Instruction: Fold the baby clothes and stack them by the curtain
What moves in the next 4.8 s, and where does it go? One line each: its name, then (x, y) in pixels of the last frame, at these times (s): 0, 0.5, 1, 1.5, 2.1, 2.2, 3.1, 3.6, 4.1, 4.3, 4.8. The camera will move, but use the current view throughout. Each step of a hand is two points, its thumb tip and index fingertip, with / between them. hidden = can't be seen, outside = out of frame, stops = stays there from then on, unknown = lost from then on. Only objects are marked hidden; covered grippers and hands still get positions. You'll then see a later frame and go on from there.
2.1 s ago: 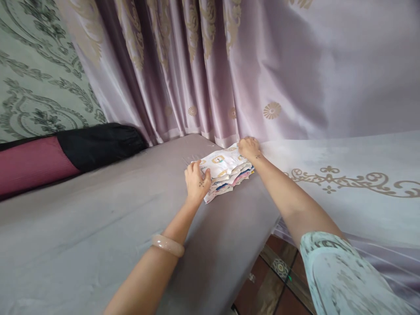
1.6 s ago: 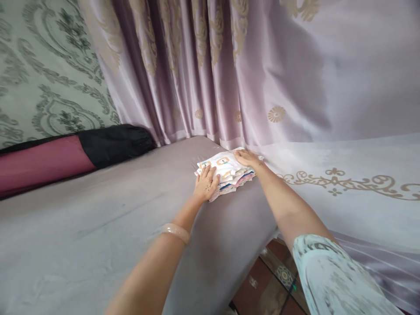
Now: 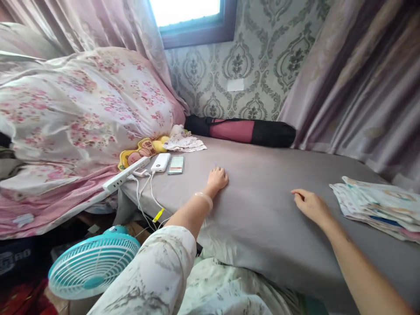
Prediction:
white printed long-sleeved baby shirt: (186, 144) (186, 144) (186, 144) (186, 142) (192, 137) (197, 137) (231, 156) (256, 166) (255, 176) stops
left hand: (227, 174)/(225, 175) (227, 174)/(225, 175) (191, 150)/(192, 151) (179, 147)/(179, 147) (194, 125)/(195, 128) (201, 123)/(202, 126) (255, 160)/(255, 157) (254, 151)/(255, 153) (258, 161)/(256, 166) (255, 159)/(253, 163) (237, 163)/(238, 163)
right hand: (296, 193)/(289, 192) (245, 175)/(240, 176) (241, 174)/(237, 175) (241, 175)/(237, 175) (241, 174)/(237, 174) (242, 174)/(238, 174) (259, 156)/(261, 158) (274, 157)/(275, 165) (261, 161)/(257, 162) (260, 161)/(260, 164) (265, 160)/(265, 165)

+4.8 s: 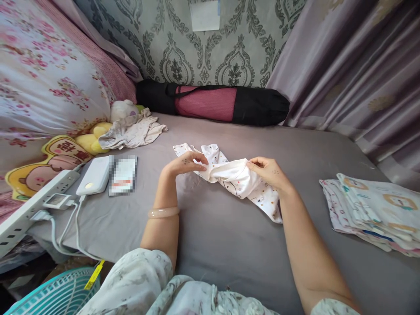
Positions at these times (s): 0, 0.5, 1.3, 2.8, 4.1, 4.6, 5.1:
white printed long-sleeved baby shirt: (233, 178) (233, 177) (236, 168) (246, 145) (229, 200) (228, 189) (228, 170)
left hand: (207, 169)/(209, 166) (208, 167)/(208, 165) (199, 122)/(196, 125) (221, 93)/(215, 95) (212, 159)/(210, 162) (214, 152)/(213, 154) (215, 139)/(215, 142)
right hand: (246, 163)/(246, 166) (247, 163)/(247, 165) (287, 135)/(280, 137) unknown

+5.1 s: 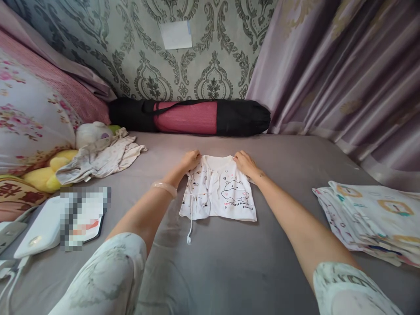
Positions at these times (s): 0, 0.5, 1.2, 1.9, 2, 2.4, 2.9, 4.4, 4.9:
left hand: (200, 155)/(200, 158) (203, 155)/(200, 157) (242, 171)/(246, 170) (247, 176)/(250, 169) (249, 176)/(249, 167) (248, 179)/(247, 166) (249, 175)/(243, 164) (147, 170)/(149, 167) (185, 168)/(187, 163)
right hand: (234, 158)/(234, 160) (230, 156)/(231, 157) (270, 193)/(277, 194) (284, 176)/(283, 174) (287, 178)/(284, 176) (246, 170)/(245, 163) (261, 174)/(265, 166) (186, 168)/(190, 158) (187, 168)/(190, 158)

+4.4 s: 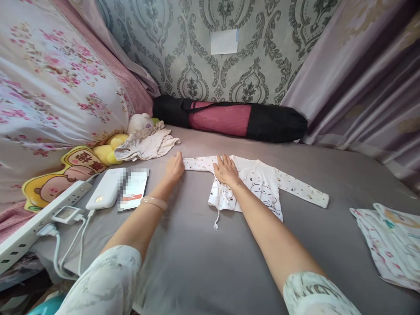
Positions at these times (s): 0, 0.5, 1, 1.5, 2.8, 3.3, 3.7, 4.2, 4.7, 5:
left hand: (181, 160)/(181, 158) (214, 164)/(216, 160) (188, 164)/(192, 157) (229, 189)/(235, 190) (241, 204)/(243, 205) (246, 226)/(251, 223) (215, 192)/(213, 192) (212, 192)/(211, 190) (208, 195)/(212, 190) (212, 193)/(213, 189)
right hand: (215, 164)/(219, 156) (216, 164)/(218, 156) (218, 161)/(220, 154) (238, 194)/(239, 194) (242, 191)/(241, 192) (239, 196)/(239, 200) (242, 171)/(243, 176) (238, 171)/(239, 170) (244, 166)/(238, 163) (228, 167)/(225, 164)

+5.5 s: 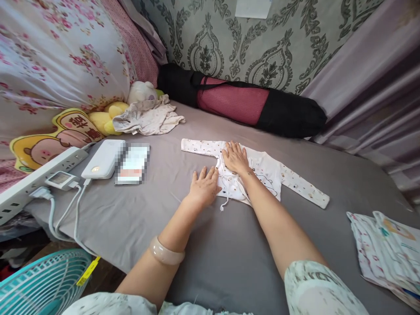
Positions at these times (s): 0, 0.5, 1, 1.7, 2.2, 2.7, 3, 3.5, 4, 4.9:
left hand: (219, 187)/(220, 172) (219, 189)/(218, 173) (218, 187)/(209, 186) (218, 183)/(221, 179) (225, 187)/(229, 189) (243, 166)/(241, 166) (242, 164)/(241, 164) (244, 162)/(244, 156) (254, 184)/(253, 173) (280, 216)/(276, 212)
right hand: (224, 150)/(227, 143) (218, 151)/(218, 142) (225, 143)/(222, 139) (238, 191)/(241, 187) (241, 196)/(238, 194) (241, 205)/(236, 197) (240, 205)/(236, 199) (248, 204)/(243, 205) (262, 184)/(260, 172) (286, 182)/(278, 177)

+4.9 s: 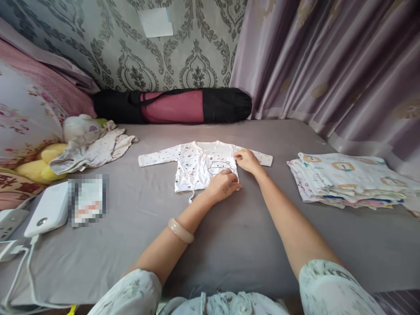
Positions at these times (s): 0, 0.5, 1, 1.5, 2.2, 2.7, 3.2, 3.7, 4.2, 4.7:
left hand: (238, 184)/(236, 183) (238, 183)/(235, 187) (217, 170)/(216, 164) (219, 174)/(208, 162) (207, 172)/(193, 163) (206, 174)/(194, 165) (198, 170)/(190, 164) (190, 174)/(181, 166) (173, 167)/(175, 171) (183, 181)/(176, 185)
right hand: (239, 157)/(233, 156) (239, 159)/(233, 159) (224, 161)/(220, 154) (212, 151)/(217, 144) (195, 155)/(192, 149) (190, 151)/(191, 143) (184, 147)/(185, 142) (170, 151)/(172, 146) (181, 140)/(181, 136) (199, 174)/(201, 163)

